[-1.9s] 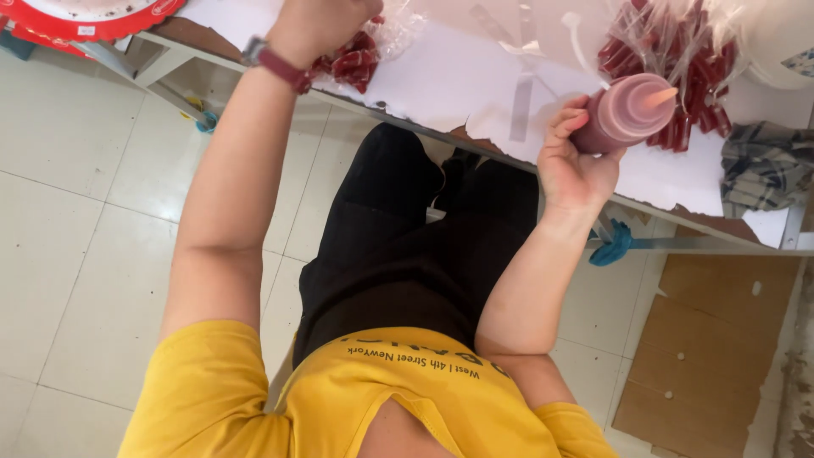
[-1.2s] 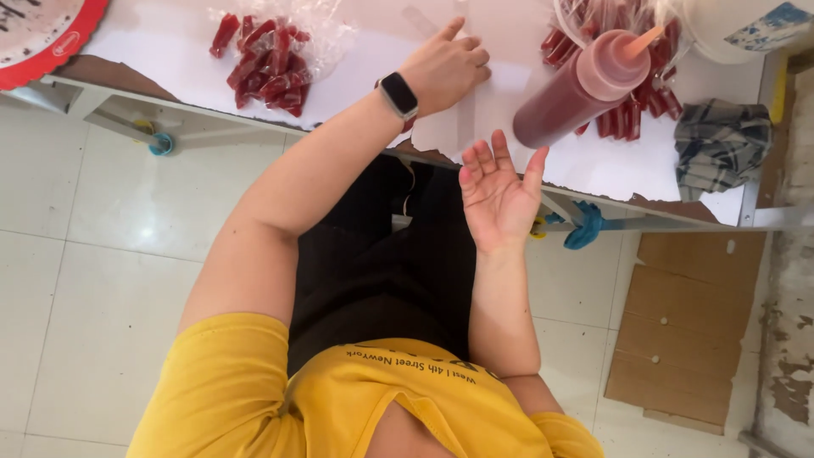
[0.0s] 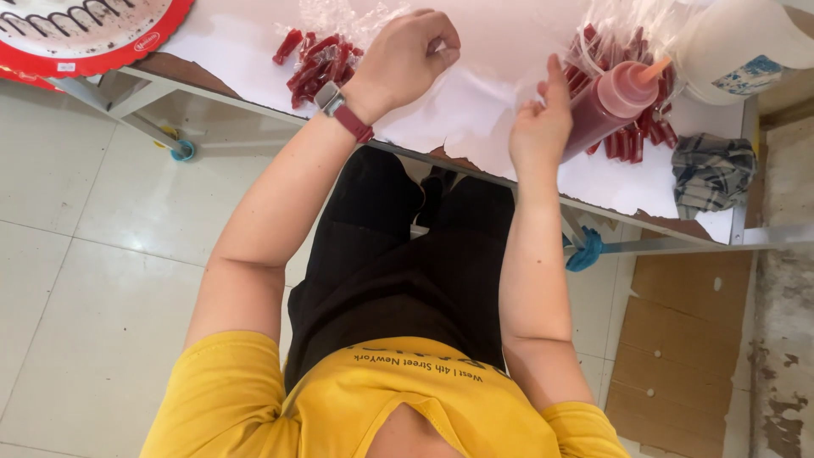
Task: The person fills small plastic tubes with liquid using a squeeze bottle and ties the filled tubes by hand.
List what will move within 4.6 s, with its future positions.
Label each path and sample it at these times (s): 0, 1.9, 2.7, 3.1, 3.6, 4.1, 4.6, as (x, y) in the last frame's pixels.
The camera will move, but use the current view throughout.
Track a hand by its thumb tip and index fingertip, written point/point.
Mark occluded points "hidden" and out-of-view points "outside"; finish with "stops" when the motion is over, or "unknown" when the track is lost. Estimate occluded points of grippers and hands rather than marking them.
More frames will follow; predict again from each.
small clear plastic tube: hidden (408, 262) (455, 237) (432, 207) (416, 203) (423, 201) (412, 231)
left hand: (454, 53)/(448, 47) (472, 130)/(473, 47) (450, 212)/(452, 212) (432, 178)/(441, 179) (373, 139)/(378, 130) (349, 155)/(357, 156) (379, 195)/(370, 158)
right hand: (526, 98)/(557, 51) (441, 258)/(436, 253) (486, 221)/(480, 201) (451, 200)/(457, 179) (468, 222)/(459, 208) (541, 217)/(533, 211) (466, 232)/(472, 228)

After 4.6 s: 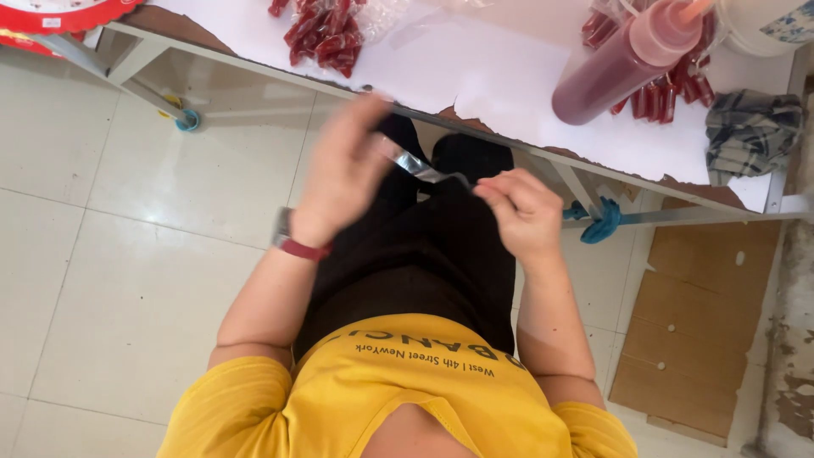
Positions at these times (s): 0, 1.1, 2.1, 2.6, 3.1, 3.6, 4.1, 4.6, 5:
squeeze bottle of red liquid: (623, 65) (623, 65) (623, 65) (623, 65) (623, 65) (623, 65) (623, 65) (623, 65) (605, 70)
small clear plastic tube: (426, 172) (453, 176) (473, 167) (475, 158) (457, 183) (512, 150) (528, 147) (455, 152) (453, 132)
left hand: (388, 148)/(378, 109) (456, 180)/(453, 177) (467, 167)/(460, 172) (465, 159)/(466, 159) (460, 147)/(474, 127) (500, 177)/(508, 168) (455, 215)/(460, 209) (481, 95)/(489, 82) (463, 135)/(460, 123)
right hand: (482, 187)/(488, 182) (474, 173)/(473, 181) (498, 159)/(492, 153) (502, 154)/(495, 143) (492, 144)/(500, 141) (514, 113)/(530, 114) (592, 89)/(607, 88) (665, 101)/(572, 36) (649, 86)/(615, 60)

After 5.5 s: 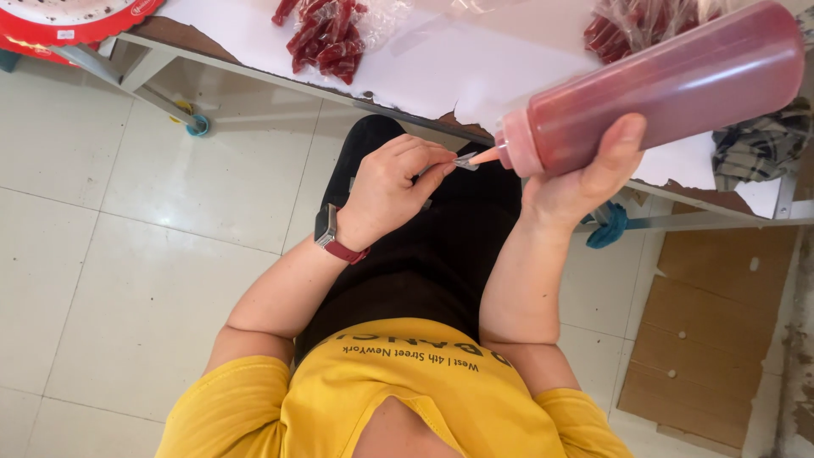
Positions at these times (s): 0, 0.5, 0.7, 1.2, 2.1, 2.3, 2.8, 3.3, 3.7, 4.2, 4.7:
squeeze bottle of red liquid: (649, 95) (573, 72) (570, 74) (574, 81) (555, 82) (561, 85) (562, 86) (554, 90) (541, 90) (530, 70) (533, 73)
small clear plastic tube: (448, 169) (448, 173) (424, 200) (439, 217) (436, 209) (436, 203) (443, 201) (438, 197) (438, 195) (441, 167) (444, 169)
left hand: (450, 166)/(450, 155) (463, 166)/(451, 123) (468, 165)/(452, 102) (475, 180)/(475, 116) (467, 171)/(469, 130) (468, 175)/(463, 124) (464, 178)/(458, 122) (456, 183)/(457, 127) (454, 179)/(461, 134) (452, 154)/(463, 102) (460, 161)/(472, 106)
right hand: (641, 124)/(583, 95) (572, 96)/(579, 51) (570, 88)/(576, 43) (574, 88)/(580, 43) (556, 89)/(557, 57) (570, 92)/(559, 61) (563, 96)/(567, 54) (549, 102)/(559, 58) (523, 103)/(553, 60) (525, 67)/(555, 18) (532, 52)/(560, 15)

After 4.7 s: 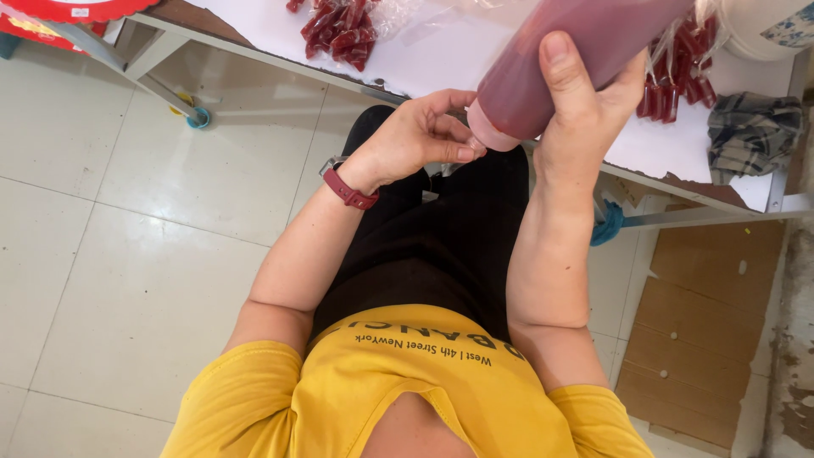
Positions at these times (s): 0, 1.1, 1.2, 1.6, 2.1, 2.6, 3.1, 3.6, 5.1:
squeeze bottle of red liquid: (572, 53) (584, 58) (585, 60) (588, 58) (589, 57) (584, 56) (590, 58) (592, 56) (605, 61)
small clear plastic tube: (455, 162) (466, 163) (466, 163) (472, 163) (476, 165) (476, 167) (480, 168) (477, 172) (486, 173)
left hand: (472, 153)/(486, 100) (483, 148)/(499, 96) (484, 149)/(500, 97) (489, 148)/(506, 94) (489, 149)/(506, 95) (491, 148)/(509, 95) (494, 148)/(514, 94) (495, 147)/(513, 99) (498, 155)/(512, 90)
right hand: (557, 43)/(583, 11) (573, 40)/(594, 11) (569, 45)/(597, 11) (572, 44)/(601, 9) (580, 41)/(611, 9) (578, 36)/(605, 6) (584, 36)/(608, 7) (593, 37)/(611, 0) (613, 40)/(625, 12)

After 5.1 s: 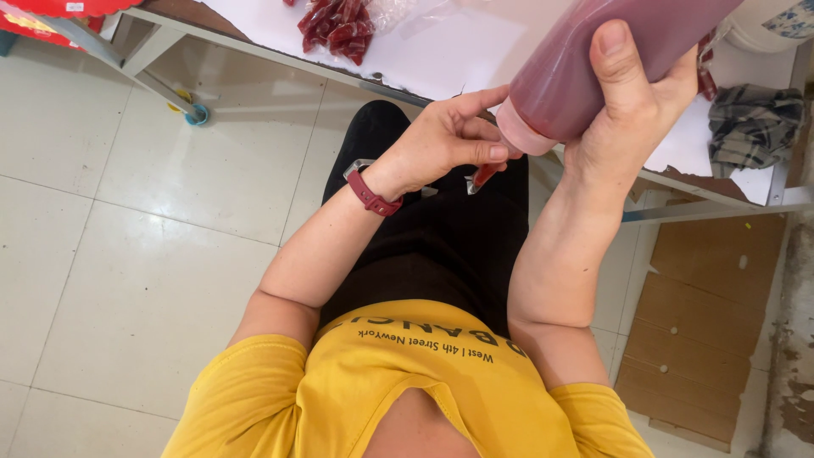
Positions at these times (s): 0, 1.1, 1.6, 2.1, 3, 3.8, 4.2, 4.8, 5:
squeeze bottle of red liquid: (610, 53) (639, 54) (605, 59) (560, 74) stops
small clear plastic tube: (488, 169) (484, 138) (446, 90) (459, 90) (548, 91) (541, 102) (551, 94) (554, 101) (554, 105)
left hand: (500, 151)/(515, 86) (488, 141)/(505, 84) (447, 76)/(448, 49) (460, 75)/(463, 66) (490, 170)/(502, 152) (496, 156)/(526, 132) (543, 128)/(547, 132) (526, 171)/(535, 164) (519, 174)/(529, 166)
right hand: (617, 34)/(629, 5) (673, 38)/(644, 4) (612, 63)/(574, 38) (476, 73)/(478, 54) outside (632, 0)/outside (608, 10)/(598, 6) outside outside/(633, 5)

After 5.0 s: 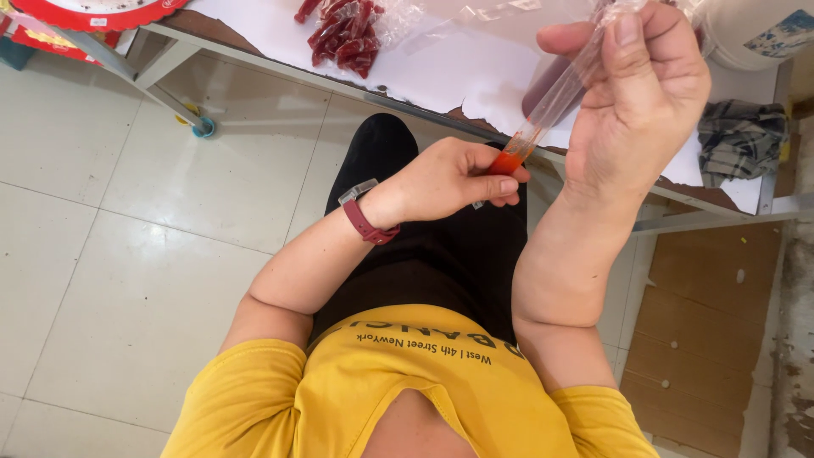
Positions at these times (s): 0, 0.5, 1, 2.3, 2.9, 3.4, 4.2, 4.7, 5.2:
small clear plastic tube: (542, 120) (527, 112) (542, 122) (539, 151) (523, 157) hidden hidden hidden hidden
small clear plastic tube: (500, 9) (500, 9) (500, 9) (500, 9) (500, 9) (500, 9) (457, 94) (402, 66) (401, 95)
left hand: (511, 185)/(521, 178) (490, 105)/(544, 121) (521, 138)/(542, 149) (505, 160)/(540, 168) (502, 178)/(517, 192) outside/(354, 11) (446, 99)/(449, 98) (402, 55)/(421, 53) (371, 51)/(389, 43)
right hand: (631, 20)/(610, 28) (599, 32)/(581, 39) (596, 38)/(576, 47) (613, 44)/(590, 62) (606, 34)/(588, 59) (517, 108)/(507, 98) (459, 99)/(445, 107) (480, 116)/(428, 124) (443, 142)/(431, 138)

